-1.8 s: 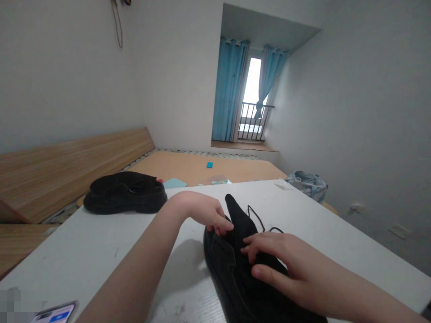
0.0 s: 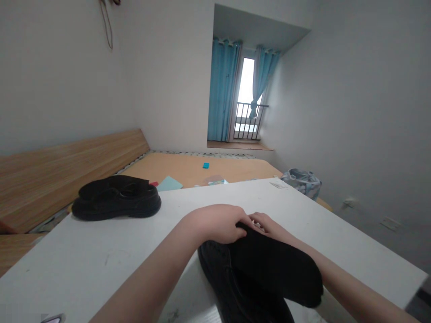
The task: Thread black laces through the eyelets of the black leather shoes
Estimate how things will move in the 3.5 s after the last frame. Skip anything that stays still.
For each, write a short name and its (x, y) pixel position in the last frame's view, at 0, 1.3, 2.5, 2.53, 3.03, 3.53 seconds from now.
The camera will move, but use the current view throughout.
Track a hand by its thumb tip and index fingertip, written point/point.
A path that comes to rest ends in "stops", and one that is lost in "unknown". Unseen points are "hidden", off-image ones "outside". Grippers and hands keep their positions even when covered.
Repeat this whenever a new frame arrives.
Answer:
black leather shoe: (236, 287) (236, 287) (245, 284) (245, 284) (244, 294) (242, 291)
black insole: (273, 265) (252, 266) (254, 272) (255, 272) (256, 278) (256, 278)
black shoelace: hidden (251, 229) (266, 237) (266, 237) (281, 251) (249, 249)
left hand: (245, 238)/(258, 235) (252, 232)/(241, 212) (243, 243)/(228, 246) (242, 245)/(227, 248) (222, 260)/(230, 251) (229, 250)/(220, 243)
right hand: (249, 228)/(240, 221) (260, 235)/(260, 238) (267, 242)/(270, 246) (267, 241)/(271, 245) (236, 177)/(242, 196) (234, 229)/(227, 211)

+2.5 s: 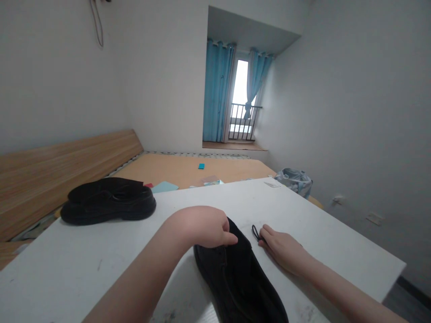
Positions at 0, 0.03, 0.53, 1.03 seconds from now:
black leather shoe: (236, 278) (236, 279) (235, 288) (233, 286)
black shoelace: (258, 235) (258, 235) (258, 239) (239, 242)
left hand: (235, 240)/(221, 245) (234, 243)/(221, 247) (215, 258)/(223, 249) (222, 248)/(213, 242)
right hand: (260, 239)/(262, 243) (259, 238)/(263, 243) (227, 178)/(232, 196) (226, 228)/(220, 211)

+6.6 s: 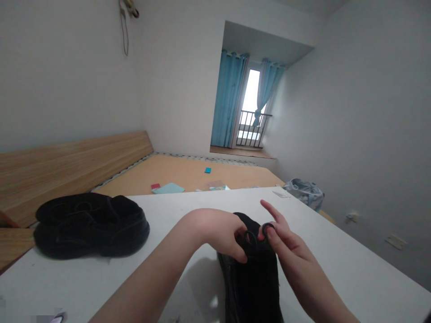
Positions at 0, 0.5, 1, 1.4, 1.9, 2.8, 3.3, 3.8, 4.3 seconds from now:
black leather shoe: (246, 285) (246, 295) (246, 295) (246, 295) (246, 295) (246, 295) (248, 291) (244, 280) (244, 293)
black insole: (258, 269) (258, 269) (258, 269) (257, 270) (278, 235) (292, 218) (304, 264) (278, 309) (289, 310)
black shoelace: (259, 235) (274, 225) (309, 228) (274, 242) (274, 246) (270, 261) (270, 261) (270, 261) hidden
left hand: (246, 263)/(244, 249) (266, 225)/(263, 230) (290, 220)/(290, 201) (268, 245)/(244, 244) (284, 228)/(299, 215) (297, 215)/(280, 238) (248, 262)/(245, 240) (251, 226)/(251, 223) (234, 235)/(250, 240)
right hand: (265, 226)/(257, 234) (295, 209)/(283, 215) (303, 207)/(293, 220) (275, 245)/(268, 232) (293, 228)/(282, 242) (280, 242)/(289, 226) (303, 247)/(298, 253) (305, 317)/(299, 319) (251, 260)/(251, 265)

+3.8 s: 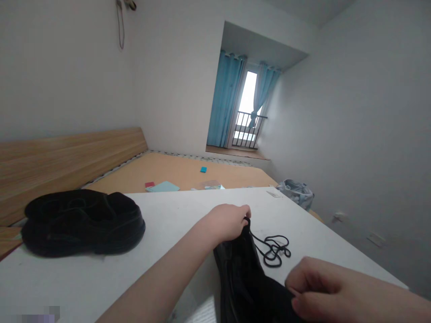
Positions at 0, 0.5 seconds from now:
black leather shoe: (239, 274) (239, 285)
black insole: (271, 298) (280, 298)
left hand: (246, 223)/(246, 220) (231, 231)/(245, 236)
right hand: (295, 304)/(289, 306) (246, 254)/(246, 259)

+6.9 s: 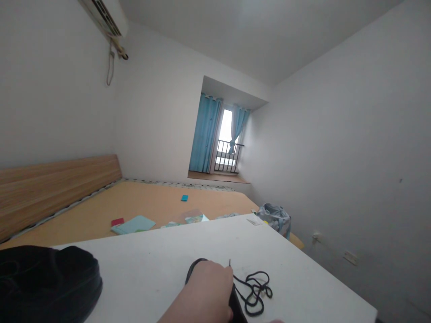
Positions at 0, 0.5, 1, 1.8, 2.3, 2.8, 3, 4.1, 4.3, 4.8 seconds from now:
black leather shoe: (217, 301) (225, 302) (223, 296) (220, 287) (228, 299) (228, 299) (228, 299) (228, 299) (233, 313) (235, 315)
black shoelace: (255, 290) (255, 290) (255, 290) (253, 285) (236, 277) (234, 270) (231, 265) (226, 249) (220, 249) (219, 251)
left hand: (229, 313)/(229, 297) (222, 292)/(225, 297) unknown

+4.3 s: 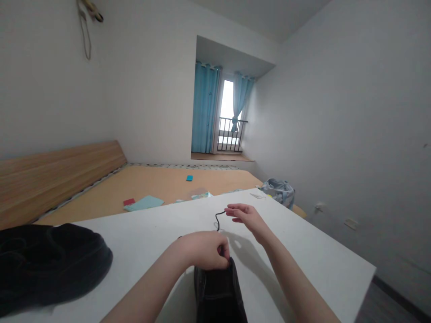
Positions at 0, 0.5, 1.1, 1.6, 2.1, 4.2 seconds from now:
black leather shoe: (220, 289) (223, 289) (221, 293) (221, 290) (218, 294) (213, 306)
black shoelace: (218, 221) (218, 222) (220, 224) (236, 242) (239, 252) (236, 209)
left hand: (224, 266)/(226, 262) (227, 265)/(227, 269) (237, 260)/(225, 272) (232, 266)/(226, 274) (228, 259)/(223, 271) (248, 227)/(268, 198)
right hand: (230, 209)/(227, 208) (226, 222)/(226, 225) (223, 219)/(225, 222) (232, 226)/(225, 226) (240, 269)/(244, 259) (195, 262)/(193, 252)

